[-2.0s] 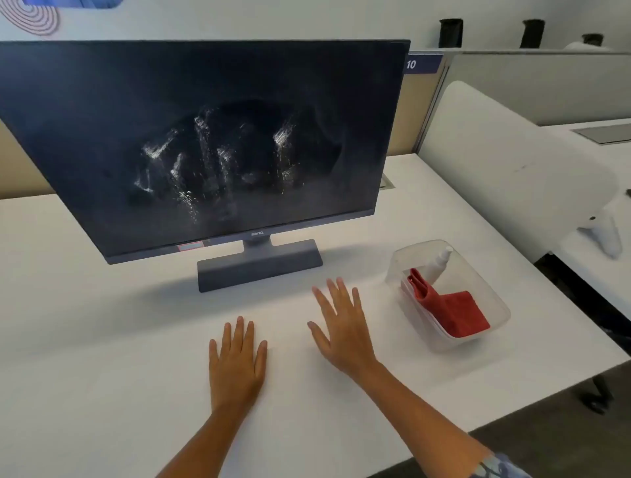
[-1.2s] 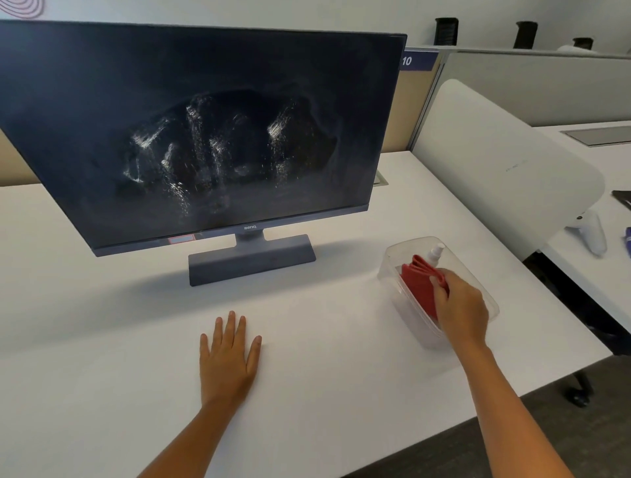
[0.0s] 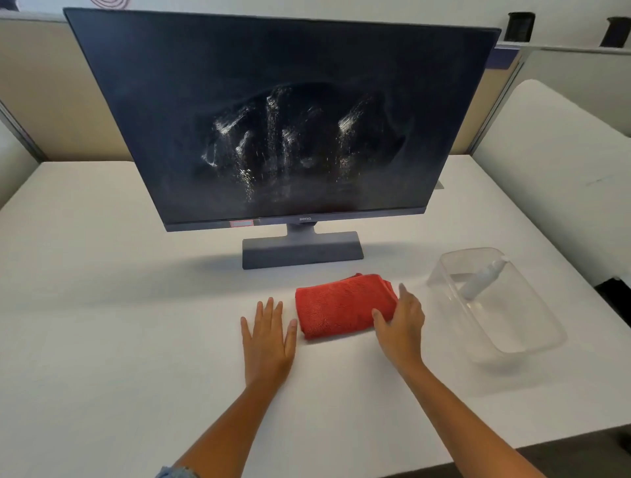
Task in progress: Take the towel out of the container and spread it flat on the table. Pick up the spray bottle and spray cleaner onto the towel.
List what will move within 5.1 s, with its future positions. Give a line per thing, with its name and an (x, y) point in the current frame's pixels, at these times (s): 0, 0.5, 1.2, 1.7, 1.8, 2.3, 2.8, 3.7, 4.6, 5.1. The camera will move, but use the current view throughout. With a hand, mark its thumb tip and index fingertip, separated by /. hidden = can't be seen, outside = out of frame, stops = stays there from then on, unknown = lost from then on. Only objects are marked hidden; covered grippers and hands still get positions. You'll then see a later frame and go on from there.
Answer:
red towel: (345, 306) (348, 304) (335, 310) (354, 341) (357, 342) stops
left hand: (289, 320)/(278, 300) (310, 302)/(297, 288) (318, 322)/(330, 327) (310, 302)/(300, 285) (315, 307)/(299, 282) (317, 317)/(321, 282) (322, 335)/(316, 305) (324, 340)/(317, 304) (318, 340)/(307, 301) (318, 340)/(309, 302)
right hand: (375, 311)/(400, 288) (330, 355)/(341, 318) (360, 319)/(354, 309) (353, 386)/(362, 369) (351, 354)/(355, 343) (340, 319)/(335, 298) (348, 399)/(357, 381) (358, 340)/(361, 317) (313, 333)/(318, 302) (386, 305)/(394, 276)

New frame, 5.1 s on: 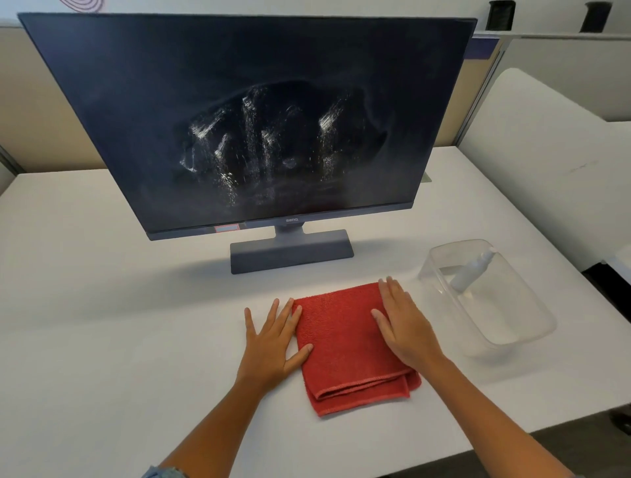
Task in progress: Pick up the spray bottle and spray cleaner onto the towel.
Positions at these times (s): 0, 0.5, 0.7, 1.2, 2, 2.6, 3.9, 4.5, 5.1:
small white spray bottle: (471, 271) (471, 271) (472, 272) (508, 242) (349, 347) (344, 361) (350, 364) (386, 381) (420, 317)
right hand: (377, 303)/(384, 273) (465, 256)/(502, 260) (467, 255)/(484, 259) (519, 200)/(504, 214) (331, 307)/(339, 333) (318, 334)/(321, 348) (326, 318)/(338, 346) (368, 330)/(374, 358) (410, 311)/(418, 296)

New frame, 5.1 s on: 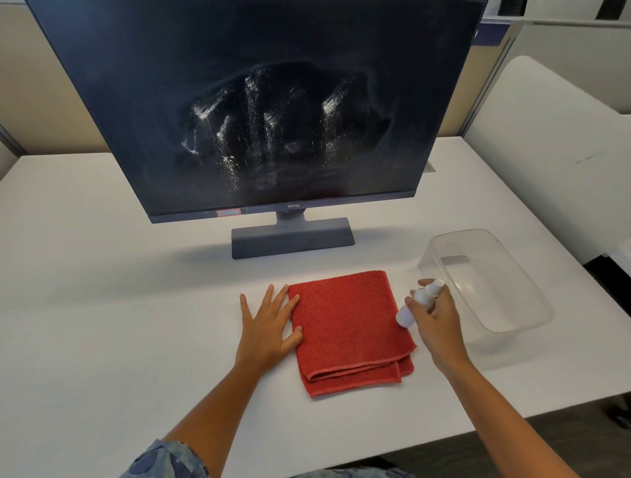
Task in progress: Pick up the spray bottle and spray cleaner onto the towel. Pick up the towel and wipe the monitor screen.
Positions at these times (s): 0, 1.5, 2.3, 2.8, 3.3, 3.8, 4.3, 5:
red towel: (350, 330) (337, 331) (302, 321) (265, 239) (250, 115) (259, 81) (204, 165) (324, 129)
left hand: (302, 324)/(296, 293) (300, 289)/(289, 270) (308, 233)/(322, 224) (188, 65)/(177, 20) (161, 27)/outside (155, 24)/outside (130, 11)/outside outside
right hand: (409, 298)/(418, 283) (318, 323)/(314, 287) (298, 274)/(303, 267) (280, 217)/(288, 201) (254, 85)/(257, 82) (245, 65)/(283, 32) (149, 177)/(153, 130) (315, 105)/(358, 87)

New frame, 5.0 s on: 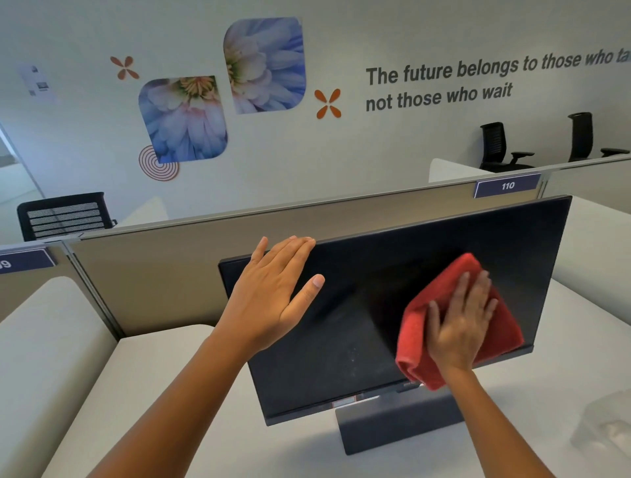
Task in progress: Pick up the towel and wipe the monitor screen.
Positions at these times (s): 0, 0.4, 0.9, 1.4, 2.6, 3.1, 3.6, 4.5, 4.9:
red towel: (456, 321) (401, 327) (366, 327) (510, 270) (397, 271) (390, 398) (376, 291) (457, 316) (507, 339)
right hand: (434, 294)/(470, 273) (345, 296)/(394, 274) (312, 338)/(337, 290) (474, 233)/(529, 219) (352, 263)/(359, 232) (359, 411)/(344, 386) (326, 292)/(331, 257) (414, 309)/(446, 272) (477, 307)/(515, 306)

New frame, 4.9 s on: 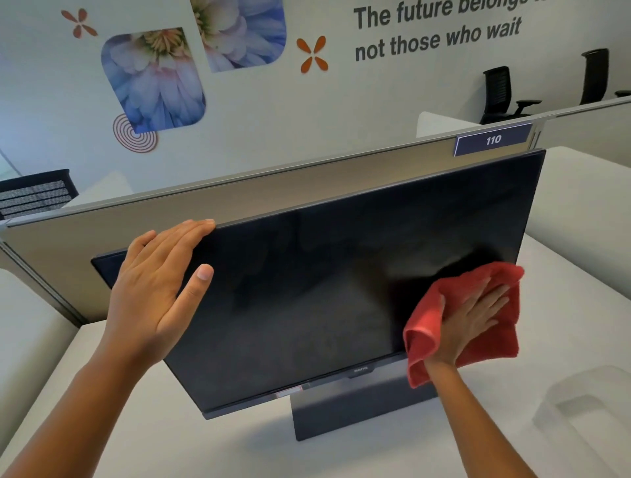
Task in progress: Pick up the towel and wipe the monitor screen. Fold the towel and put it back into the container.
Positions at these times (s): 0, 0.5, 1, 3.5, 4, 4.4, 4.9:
red towel: (465, 321) (482, 280) (364, 266) (217, 414) outside outside outside
left hand: (204, 260)/(212, 223) (211, 283)/(200, 228) (141, 290)/(127, 238) (168, 382)/(156, 321) outside outside (301, 471)/(333, 455)
right hand: (433, 287)/(479, 283) (474, 232)/(519, 228) (293, 240)/(348, 203) (209, 381)/(215, 336) unknown

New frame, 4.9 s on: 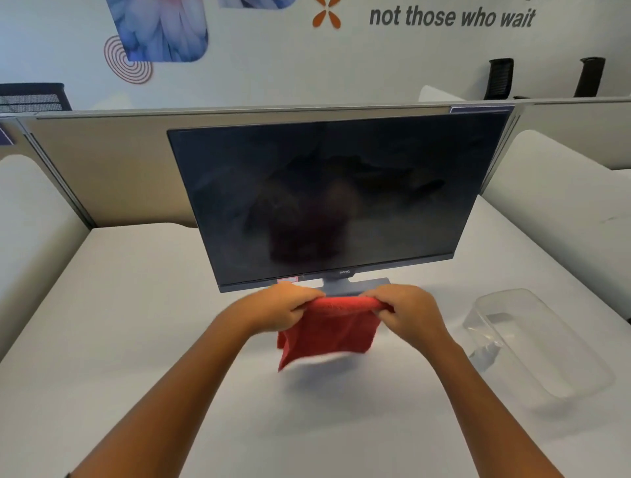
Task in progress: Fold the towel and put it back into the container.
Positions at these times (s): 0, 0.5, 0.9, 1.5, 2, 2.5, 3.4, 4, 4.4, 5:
red towel: (329, 327) (327, 376) (328, 390) (334, 375) (335, 378) (334, 379) outside (558, 363) (561, 370) (561, 370)
small white spray bottle: (482, 358) (482, 358) (482, 358) (482, 358) (482, 358) (482, 358) (482, 358) (482, 358) (482, 358) (492, 332)
left hand: (304, 302)/(325, 299) (296, 403)/(310, 395) (285, 450)/(296, 431) (296, 368)/(285, 345) (329, 396)/(322, 360) (337, 408)/(323, 362) (397, 363)/(368, 339) (403, 369)/(373, 347) (405, 371)/(373, 348) (400, 371)/(373, 350)
right hand: (376, 306)/(362, 298) (376, 426)/(359, 406) (392, 446)/(371, 420) (377, 358)/(384, 337) (336, 390)/(341, 362) (357, 374)/(377, 363) outside (509, 361)/(513, 365) (505, 341)/(499, 320) (503, 322)/(502, 312)

